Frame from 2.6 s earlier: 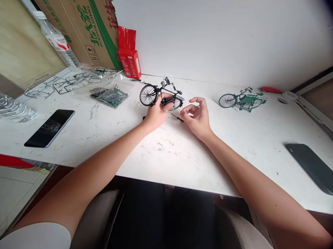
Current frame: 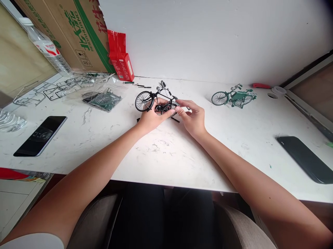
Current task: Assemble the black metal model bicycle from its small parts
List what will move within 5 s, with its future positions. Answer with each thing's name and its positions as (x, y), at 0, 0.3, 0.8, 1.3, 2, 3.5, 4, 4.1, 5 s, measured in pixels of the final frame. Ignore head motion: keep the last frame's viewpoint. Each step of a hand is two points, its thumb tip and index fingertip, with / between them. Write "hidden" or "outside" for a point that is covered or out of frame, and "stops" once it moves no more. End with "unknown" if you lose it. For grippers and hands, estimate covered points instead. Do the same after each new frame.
black metal model bicycle: (158, 102) (158, 102) (162, 102) (162, 102) (134, 85) (145, 92) (157, 99) stops
left hand: (173, 110)/(167, 104) (174, 111)/(167, 105) (174, 113)/(170, 105) (173, 113)/(171, 105) (146, 91)/(142, 86) (156, 97)/(153, 91) (168, 106)/(166, 100) stops
right hand: (175, 107)/(175, 102) (174, 107)/(176, 104) (176, 105)/(178, 103) (176, 105)/(178, 102) (173, 112)/(170, 109) (173, 104)/(170, 107) (174, 103)/(174, 105) (173, 103)/(173, 105) (169, 105)/(171, 106)

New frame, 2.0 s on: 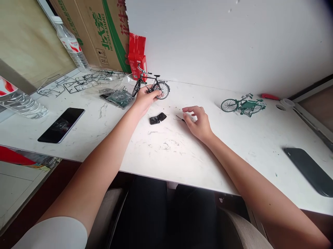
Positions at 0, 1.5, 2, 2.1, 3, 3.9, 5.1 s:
black metal model bicycle: (151, 86) (159, 93) (170, 101) stops
left hand: (161, 92)/(158, 88) (170, 99)/(167, 93) (181, 108)/(179, 102) (182, 108)/(178, 103) (181, 108)/(177, 104) stops
right hand: (185, 114)/(182, 111) (185, 107)/(182, 109) (187, 106)/(187, 108) (186, 106)/(186, 108) (182, 108)/(183, 108) (186, 107)/(183, 111) (185, 107)/(184, 111)

